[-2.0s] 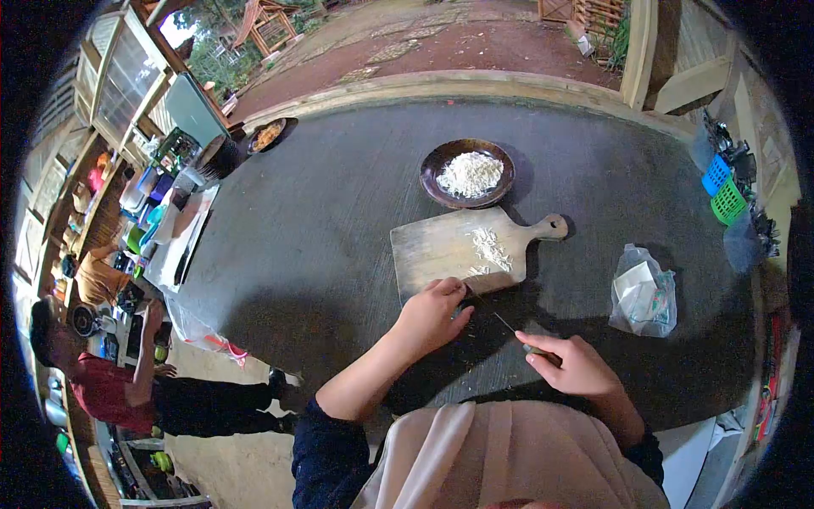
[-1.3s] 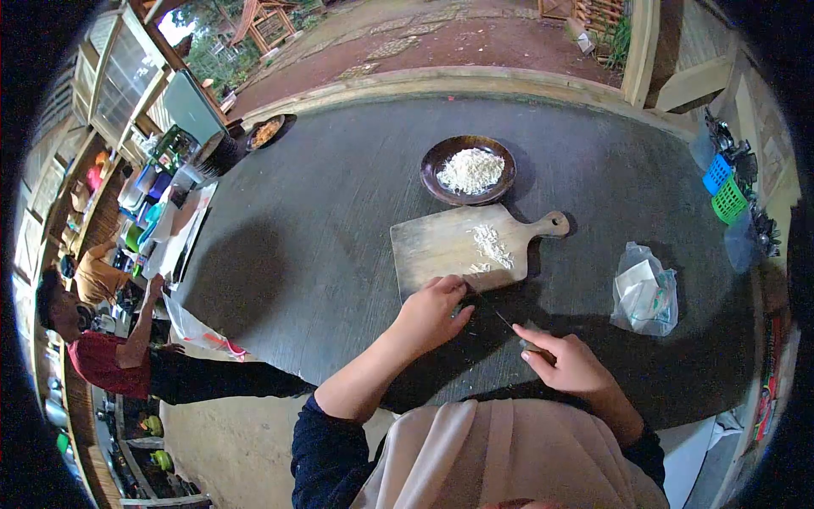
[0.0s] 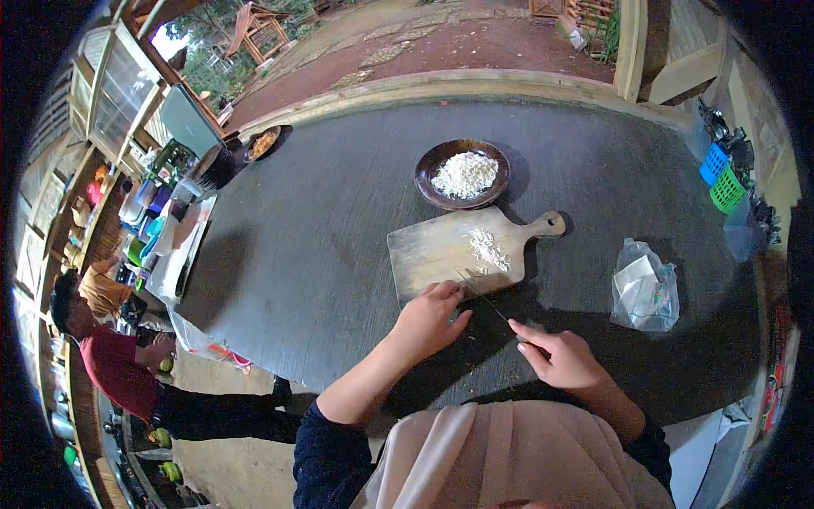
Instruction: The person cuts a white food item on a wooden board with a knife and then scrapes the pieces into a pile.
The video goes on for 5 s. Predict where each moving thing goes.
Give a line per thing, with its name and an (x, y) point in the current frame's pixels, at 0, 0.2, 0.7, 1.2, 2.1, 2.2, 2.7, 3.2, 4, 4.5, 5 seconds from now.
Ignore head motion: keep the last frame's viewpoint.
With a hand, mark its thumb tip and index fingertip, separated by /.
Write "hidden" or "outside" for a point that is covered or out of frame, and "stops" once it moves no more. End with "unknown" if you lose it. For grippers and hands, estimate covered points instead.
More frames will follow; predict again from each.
left hand: (466, 315)/(461, 295) (467, 315)/(460, 297) (467, 316)/(463, 295) (467, 317)/(462, 296) (467, 317)/(461, 294) (467, 317)/(460, 295) (467, 317)/(461, 294) (467, 318)/(461, 297) (465, 316)/(458, 298) (461, 314)/(460, 297) (449, 313)/(460, 295)

